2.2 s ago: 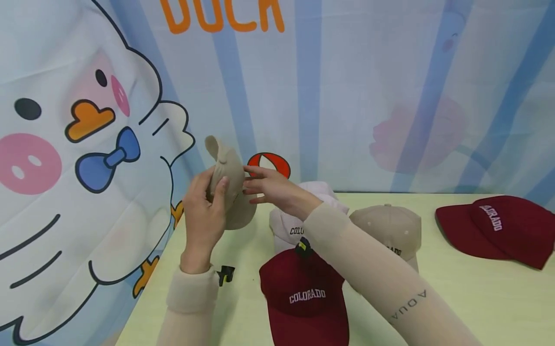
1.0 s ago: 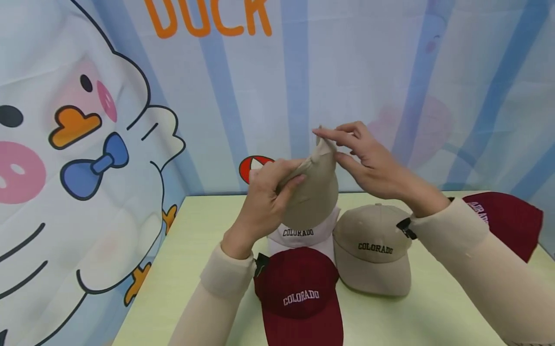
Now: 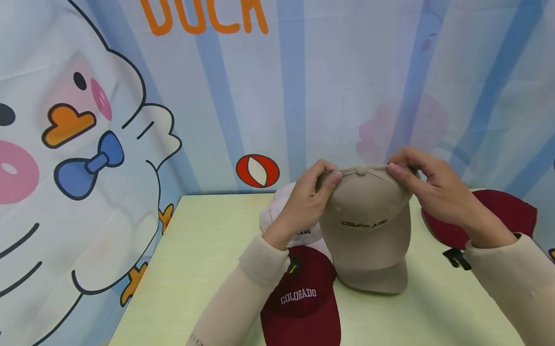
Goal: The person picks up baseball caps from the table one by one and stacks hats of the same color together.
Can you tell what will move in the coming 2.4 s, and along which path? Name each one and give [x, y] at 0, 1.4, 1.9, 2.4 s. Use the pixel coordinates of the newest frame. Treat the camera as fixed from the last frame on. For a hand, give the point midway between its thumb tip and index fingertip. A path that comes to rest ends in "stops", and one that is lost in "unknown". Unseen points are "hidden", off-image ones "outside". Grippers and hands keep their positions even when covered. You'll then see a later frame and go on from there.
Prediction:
beige baseball cap: [365, 215] [376, 245] stops
left hand: [336, 178] [349, 209] [354, 214] [353, 217]
right hand: [380, 172] [385, 200] [386, 197] [386, 194]

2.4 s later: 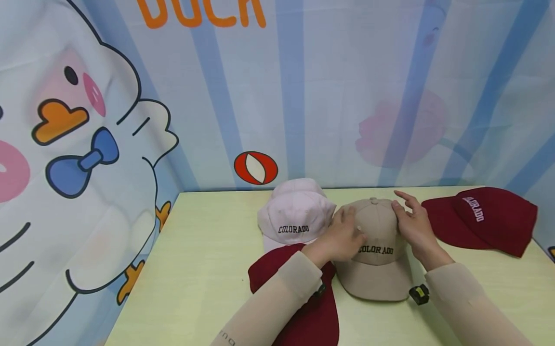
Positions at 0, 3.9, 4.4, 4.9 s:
maroon baseball cap: [482, 220] hidden hidden [441, 211]
left hand: [352, 215] [437, 235] [424, 251] [385, 248]

